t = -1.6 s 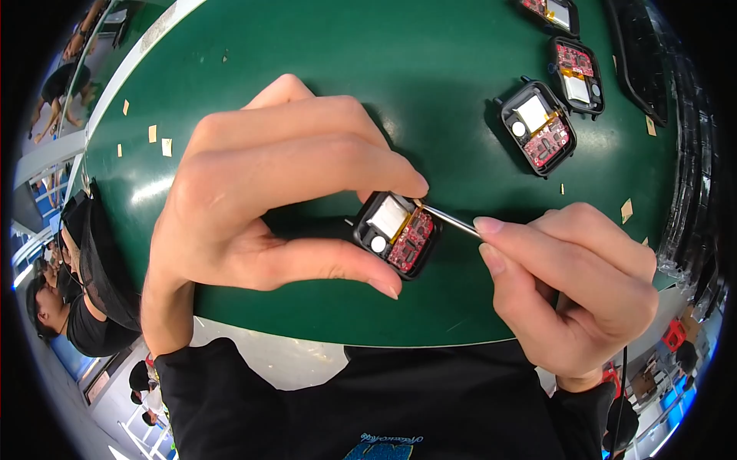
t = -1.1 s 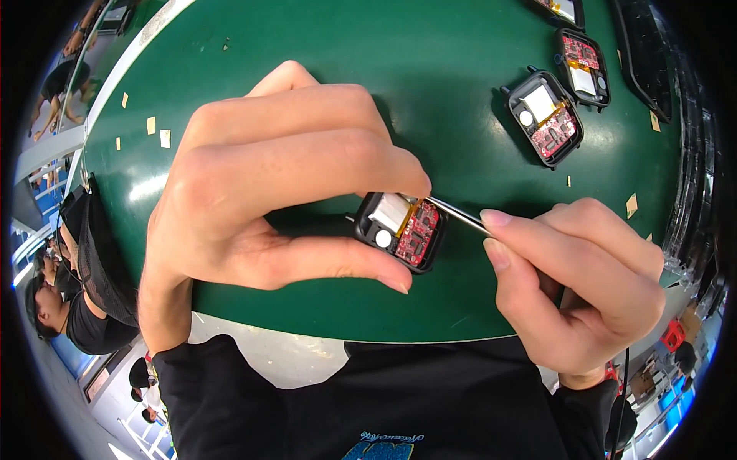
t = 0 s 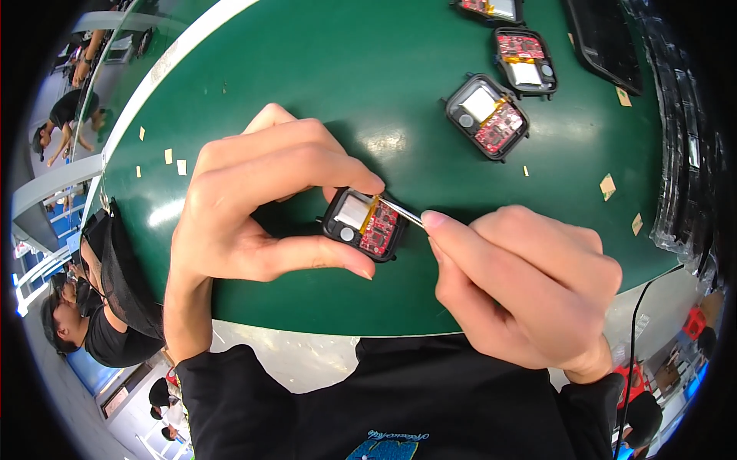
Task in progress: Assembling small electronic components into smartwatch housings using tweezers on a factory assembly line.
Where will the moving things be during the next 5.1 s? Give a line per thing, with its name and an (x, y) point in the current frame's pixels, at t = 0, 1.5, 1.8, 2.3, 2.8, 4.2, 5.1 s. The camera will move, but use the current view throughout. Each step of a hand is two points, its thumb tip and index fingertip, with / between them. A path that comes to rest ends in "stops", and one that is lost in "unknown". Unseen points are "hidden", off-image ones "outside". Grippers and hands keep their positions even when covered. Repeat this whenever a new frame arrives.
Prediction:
black smartwatch housing with red board: (365, 224) (216, 95) (288, 129) (342, 124) (397, 182) (475, 106) (477, 27)
clear plastic tray: hidden (527, 279) (537, 269) (595, 344) hidden hidden hidden
left hand: (359, 284)/(360, 180) (222, 126)/(210, 107) (305, 131)/(278, 118) (352, 131)/(331, 111) (405, 196)/(381, 156) (472, 140)/(440, 73) (470, 60)/(457, 3)
right hand: (459, 240)/(438, 222) (513, 242)/(512, 253) (519, 254)/(515, 260) (619, 361)/(614, 365) unknown

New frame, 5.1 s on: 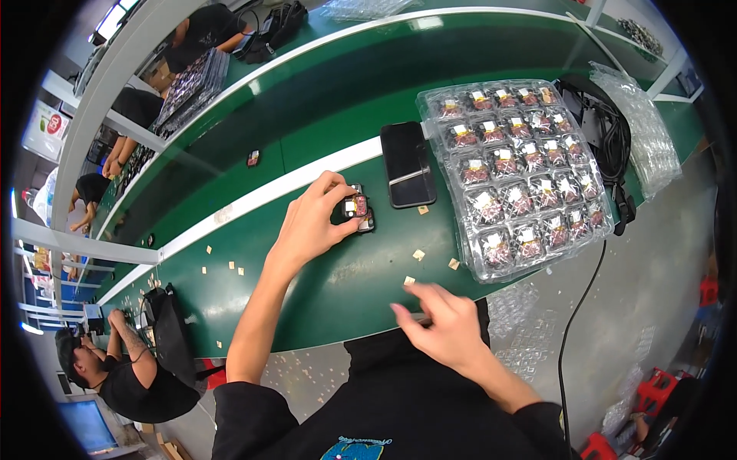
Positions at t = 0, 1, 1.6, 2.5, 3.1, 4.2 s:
black smartwatch housing with red board: (356, 206) (347, 182) (501, 105) (509, 81) (513, 89) hidden
black smartwatch housing with red board: hidden (548, 182) (539, 157) (539, 157) (539, 157) hidden
black smartwatch housing with red board: (365, 221) (553, 167) (540, 148) (524, 127) (524, 127) hidden
black smartwatch housing with red board: (356, 190) (333, 185) (485, 103) (534, 94) (534, 94) hidden
left hand: (357, 219)/(351, 194) (352, 195)/(344, 173) (500, 131)/(493, 99) (514, 106)/(495, 76) (368, 233)/(423, 271) (356, 186)/(354, 170)
right hand: (401, 305)/(415, 291) (531, 211)/(540, 166) (560, 198)/(561, 172) (569, 242)/(573, 230) (396, 345)/(377, 251) (396, 249)/(395, 244)

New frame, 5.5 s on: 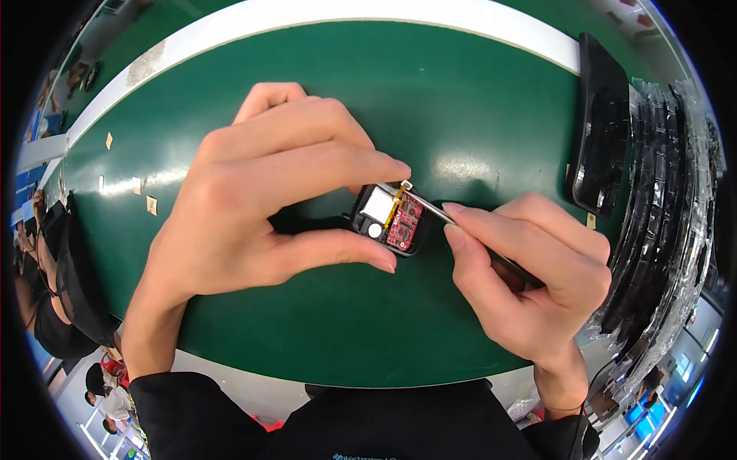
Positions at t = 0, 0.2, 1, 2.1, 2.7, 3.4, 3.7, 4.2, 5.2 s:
black smartwatch housing with red board: (388, 217) (393, 217) (378, 215) (384, 232) (376, 236) (436, 304) hidden (714, 227) hidden
black smartwatch housing with red board: (90, 76) (90, 76) (90, 76) (90, 76) (90, 76) (90, 76) (116, 54) (185, 14) (397, 224)
metal tweezers: (435, 210) (434, 208) (425, 204) (423, 213) (447, 179) hidden hidden hidden (463, 227)
left hand: (363, 276)/(387, 170) (361, 276)/(384, 163) (355, 283)/(368, 171) (357, 283)/(372, 182) (354, 257)/(380, 174) (328, 200)/(371, 129) (181, 23)/outside (185, 15)/outside (377, 265)/(406, 188)
right hand: (465, 232)/(457, 207) (464, 231)/(456, 201) (457, 230)/(448, 197) (459, 235)/(447, 209) (460, 216)/(467, 173) (402, 269)/(422, 237) (620, 383)/(667, 364) (714, 227)/(710, 225) (482, 243)/(475, 223)

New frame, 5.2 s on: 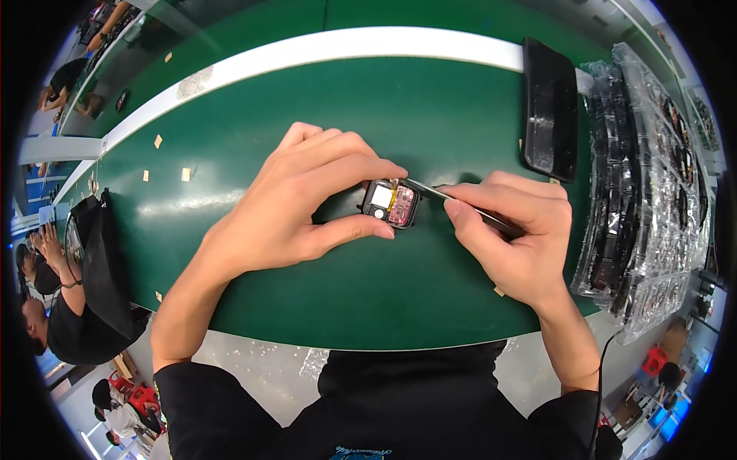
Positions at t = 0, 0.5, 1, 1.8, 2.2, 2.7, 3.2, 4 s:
black smartwatch housing with red board: (390, 202) (387, 203) (385, 202) (372, 216) (373, 218) (374, 217) (372, 215) (641, 145)
metal tweezers: (438, 194) (420, 197) (416, 197) (409, 211) (407, 212) (406, 211) (416, 202) (440, 184)
left hand: (376, 233)/(393, 170) (376, 252)/(388, 174) (377, 252)/(380, 175) (363, 267)/(369, 188) (364, 267)/(366, 194) (361, 267)/(364, 192) (359, 260)/(365, 189) (603, 176)/(631, 104)
right hand: (455, 206)/(446, 190) (449, 211)/(435, 192) (444, 213)/(431, 186) (440, 223)/(424, 202) (438, 224)/(421, 205) (435, 224)/(421, 205) (448, 217)/(435, 193) (435, 192)/(428, 183)

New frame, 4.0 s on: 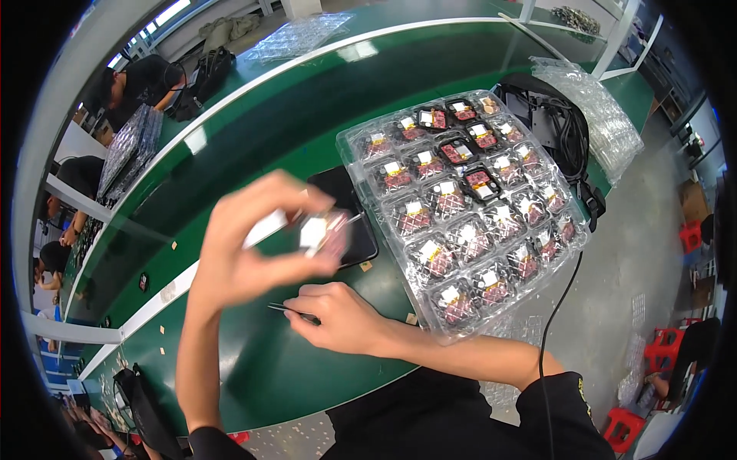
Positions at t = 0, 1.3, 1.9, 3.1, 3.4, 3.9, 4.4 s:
black smartwatch housing with red board: (325, 236) (397, 166) hidden hidden hidden hidden hidden
black smartwatch housing with red board: (144, 282) (249, 332) (252, 339) (261, 340) stops
metal tweezers: (294, 312) (294, 310) (291, 322) (291, 329) (288, 329) (289, 333) (291, 334)
left hand: (325, 269)/(313, 213) (272, 336)/(258, 306) (276, 353)/(265, 318) (285, 368)/(267, 323) (283, 371)/(266, 325) (276, 376)/(264, 330) (277, 376)/(267, 331)
right hand: (290, 319)/(290, 314) (296, 311)/(292, 302) (303, 322)/(293, 315) (311, 329)/(294, 323) stops

